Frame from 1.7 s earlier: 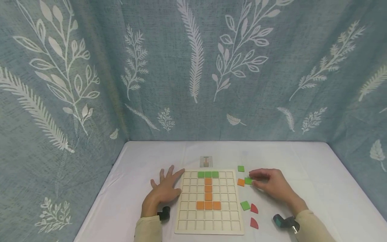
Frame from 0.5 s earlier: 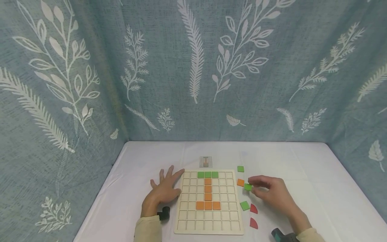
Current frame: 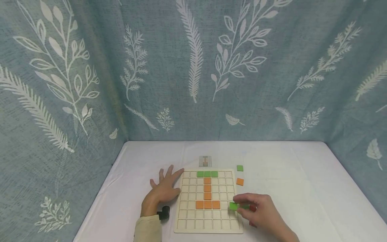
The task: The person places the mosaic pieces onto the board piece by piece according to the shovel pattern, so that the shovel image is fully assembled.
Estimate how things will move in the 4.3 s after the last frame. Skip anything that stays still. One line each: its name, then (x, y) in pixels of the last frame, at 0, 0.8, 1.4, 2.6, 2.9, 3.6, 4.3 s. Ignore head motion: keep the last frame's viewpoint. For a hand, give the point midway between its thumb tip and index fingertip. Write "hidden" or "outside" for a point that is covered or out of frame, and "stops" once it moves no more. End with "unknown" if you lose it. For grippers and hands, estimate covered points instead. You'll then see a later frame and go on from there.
green square tile: (233, 206) (210, 224) stops
right hand: (227, 203) (203, 219) (200, 220) (214, 202) (227, 183) (235, 162) (233, 161)

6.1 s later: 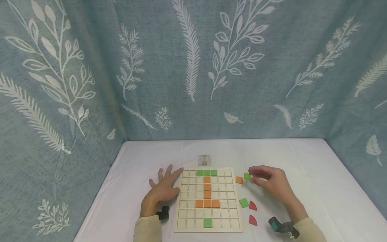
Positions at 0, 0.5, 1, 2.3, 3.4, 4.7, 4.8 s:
green square tile: (247, 176) (236, 192) (216, 204) (200, 212) stops
right hand: (240, 173) (229, 188) (209, 200) (191, 208) (195, 202) (231, 171) (232, 171)

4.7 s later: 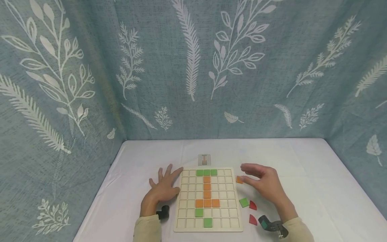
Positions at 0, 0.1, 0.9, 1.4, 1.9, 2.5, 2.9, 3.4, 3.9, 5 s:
orange square tile: (239, 179) (239, 179) (240, 180) (239, 180) (240, 179) (240, 179) (242, 183) (237, 193) (228, 200) (208, 212)
right hand: (231, 171) (232, 171) (232, 176) (232, 176) (232, 176) (233, 176) (235, 179) (231, 189) (220, 197) (200, 209)

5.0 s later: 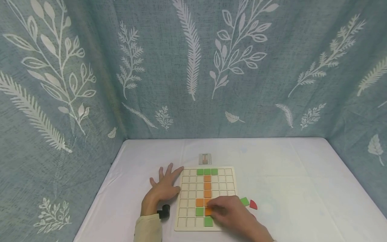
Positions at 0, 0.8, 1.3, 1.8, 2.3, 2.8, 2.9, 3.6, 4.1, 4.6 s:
green square tile: (245, 201) (245, 201) (245, 201) (245, 202) (245, 202) (244, 201) (244, 201) (225, 211) (218, 212) (216, 213)
right hand: (201, 208) (213, 200) (233, 196) (236, 198) (236, 198) (236, 197) (235, 197) (217, 205) (210, 207) (209, 208)

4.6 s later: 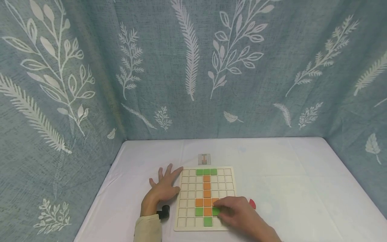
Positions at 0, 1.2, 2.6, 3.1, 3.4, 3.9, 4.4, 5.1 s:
red quarter-circle tile: (253, 218) (253, 218) (251, 221) (251, 222) (250, 221) (252, 228) (251, 227) (234, 221)
right hand: (208, 207) (242, 205) (242, 213) (244, 217) (238, 213) (247, 226) (241, 224) (225, 217)

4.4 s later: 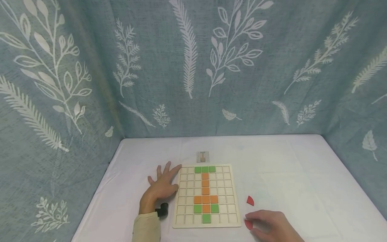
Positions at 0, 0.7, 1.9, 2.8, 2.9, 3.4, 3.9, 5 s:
red quarter-circle tile: (249, 225) (232, 218) (197, 219) stops
red quarter-circle tile: (250, 200) (250, 200) (250, 200) (250, 200) (250, 200) (250, 201) (250, 203) (245, 207)
right hand: (239, 221) (223, 215) (189, 217) (194, 212) (199, 208) (232, 193) (243, 201) (233, 202)

